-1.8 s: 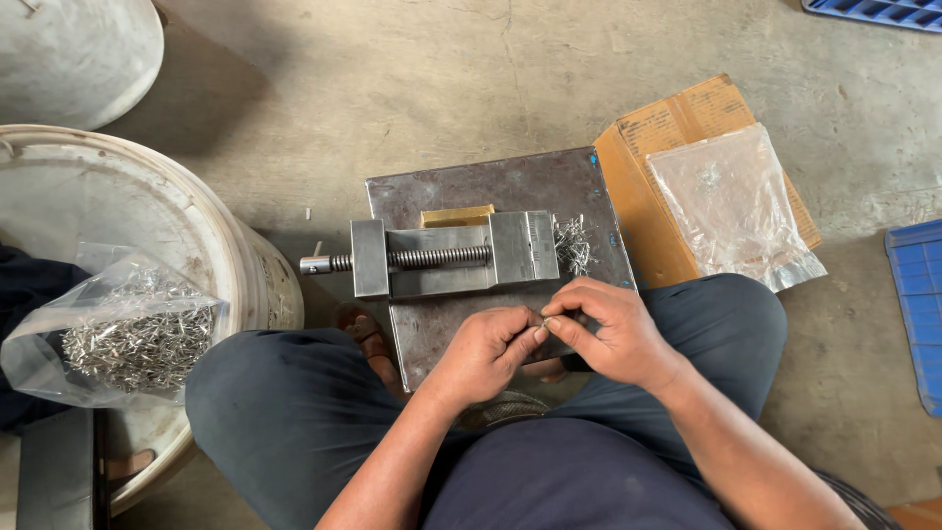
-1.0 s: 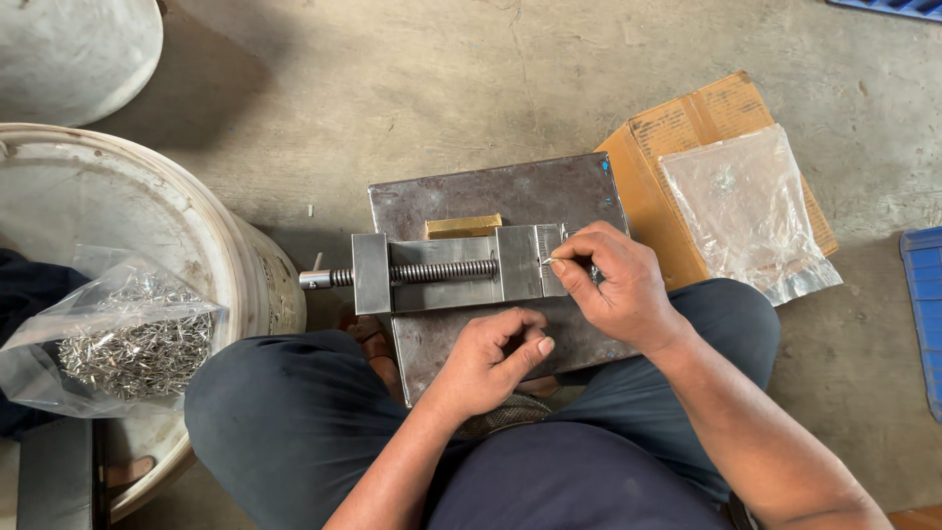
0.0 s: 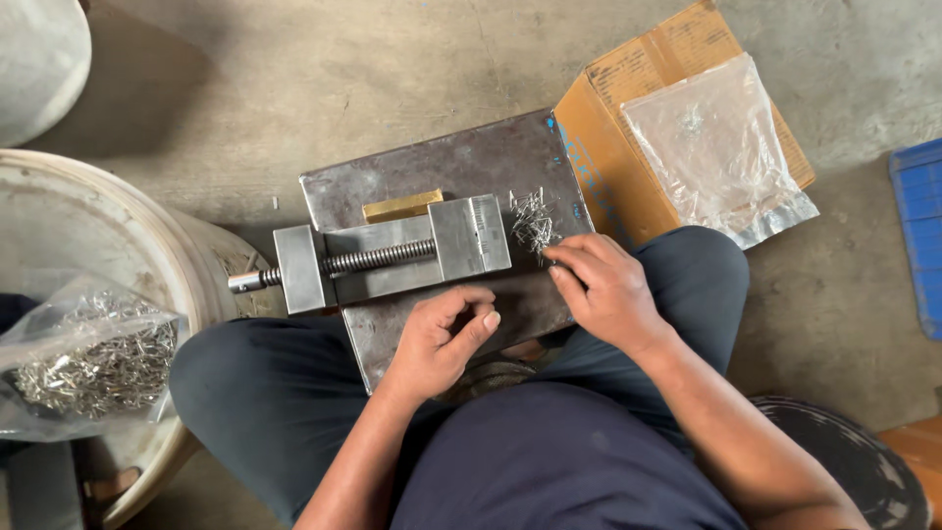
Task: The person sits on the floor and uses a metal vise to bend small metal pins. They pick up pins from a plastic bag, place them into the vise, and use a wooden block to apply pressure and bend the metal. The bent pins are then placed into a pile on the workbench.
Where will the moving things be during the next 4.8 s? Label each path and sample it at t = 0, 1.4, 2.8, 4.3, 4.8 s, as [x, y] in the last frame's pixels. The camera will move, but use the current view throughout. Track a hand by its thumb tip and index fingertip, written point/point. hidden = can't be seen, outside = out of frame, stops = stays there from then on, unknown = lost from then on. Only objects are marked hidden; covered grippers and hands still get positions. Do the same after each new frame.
small metal pin: [546, 261] [519, 324] [492, 261] hidden hidden
left hand: [493, 320]/[490, 306] [517, 333]/[508, 318] [507, 332]/[504, 312] [503, 320]/[500, 306] [505, 323]/[503, 307]
right hand: [555, 270]/[551, 253] [531, 320]/[531, 323] [506, 263]/[505, 252] [549, 281]/[547, 272] [540, 286]/[546, 279]

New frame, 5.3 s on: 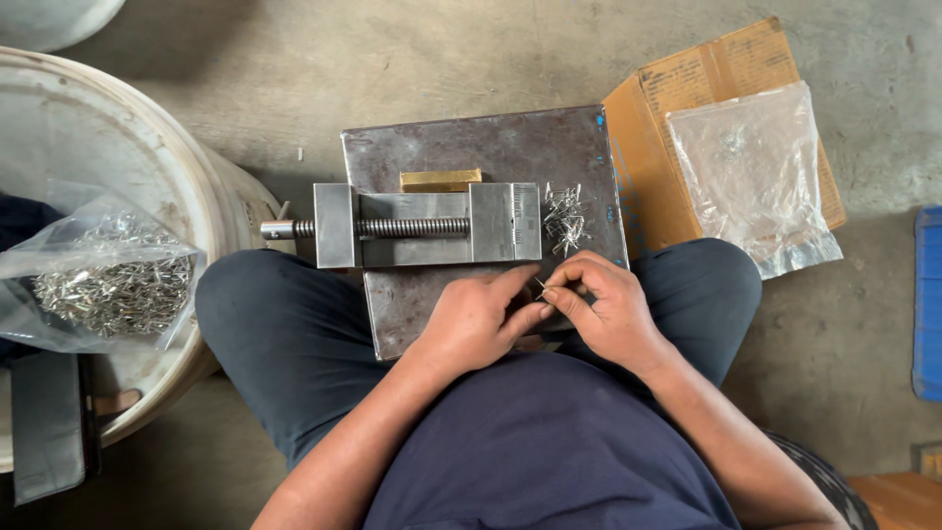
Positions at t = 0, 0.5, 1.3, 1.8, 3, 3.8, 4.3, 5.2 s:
small metal pin: [542, 286] [537, 295] [528, 253] [525, 250] hidden hidden hidden hidden
small metal pin: hidden hidden [543, 305] [543, 305] [533, 302] [527, 252] [524, 250] hidden
left hand: [544, 313]/[536, 277] [536, 306]/[535, 290] [530, 304]/[530, 278] [526, 301]/[527, 277] [534, 314]/[531, 302] [528, 309]/[527, 278] [529, 309]/[531, 279] [522, 303]/[521, 280]
right hand: [549, 292]/[554, 287] [549, 300]/[550, 289] [543, 255]/[546, 245] [549, 253]/[546, 237] [544, 305]/[543, 305] [541, 253]/[545, 245] [533, 253]/[534, 239] [575, 255]/[575, 236]

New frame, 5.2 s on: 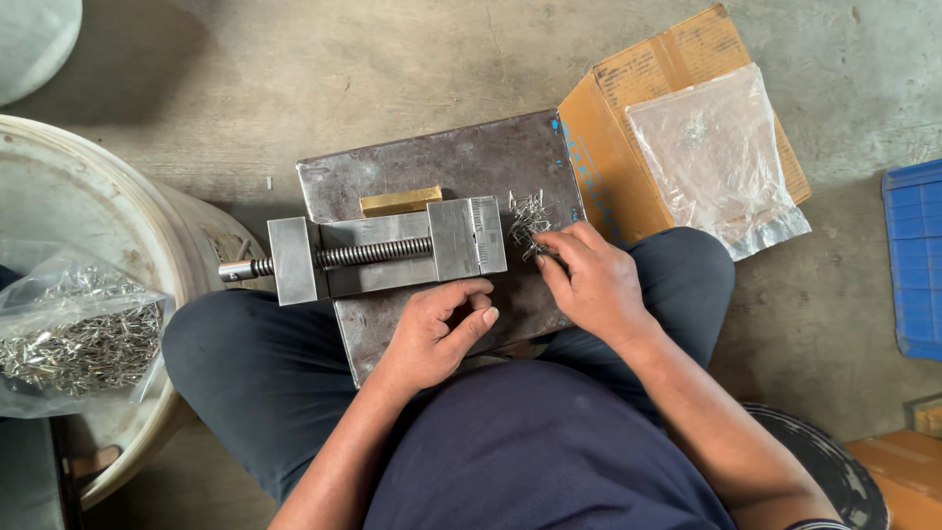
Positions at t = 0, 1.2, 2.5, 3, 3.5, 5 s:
small metal pin: hidden hidden [531, 279] [522, 274] hidden [506, 311]
left hand: [493, 314]/[490, 290] [493, 314]/[491, 290] [494, 315]/[492, 291] [496, 317]/[494, 291] [497, 317]/[494, 291] [517, 340]/[501, 326]
right hand: [541, 260]/[539, 242] [535, 276]/[537, 270] [529, 288]/[533, 273] [528, 278]/[531, 266] [524, 284]/[529, 275] [517, 311]/[514, 304]

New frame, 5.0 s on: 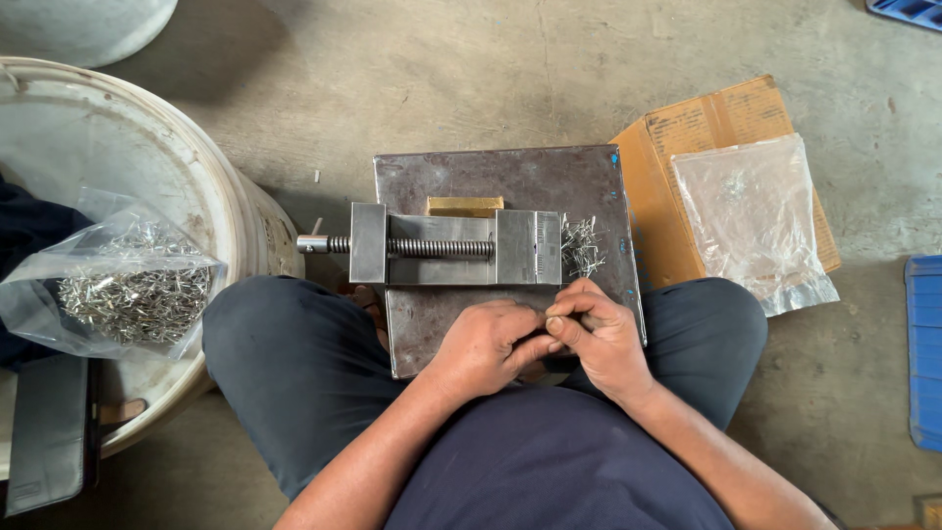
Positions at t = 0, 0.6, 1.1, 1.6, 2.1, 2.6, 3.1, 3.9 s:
small metal pin: [546, 319] [547, 320] [548, 278] [542, 275] [541, 274] hidden hidden hidden
left hand: [558, 346]/[542, 333] [547, 331]/[533, 327] [541, 325]/[529, 325] [542, 330]/[529, 326] [543, 331]/[530, 325] [539, 326]/[530, 317] stops
right hand: [555, 323]/[552, 316] [557, 323]/[558, 313] [557, 283]/[562, 273] [551, 276]/[554, 268] [549, 277]/[551, 267] [591, 276]/[588, 261] [583, 301]/[586, 285] [585, 300]/[587, 292]

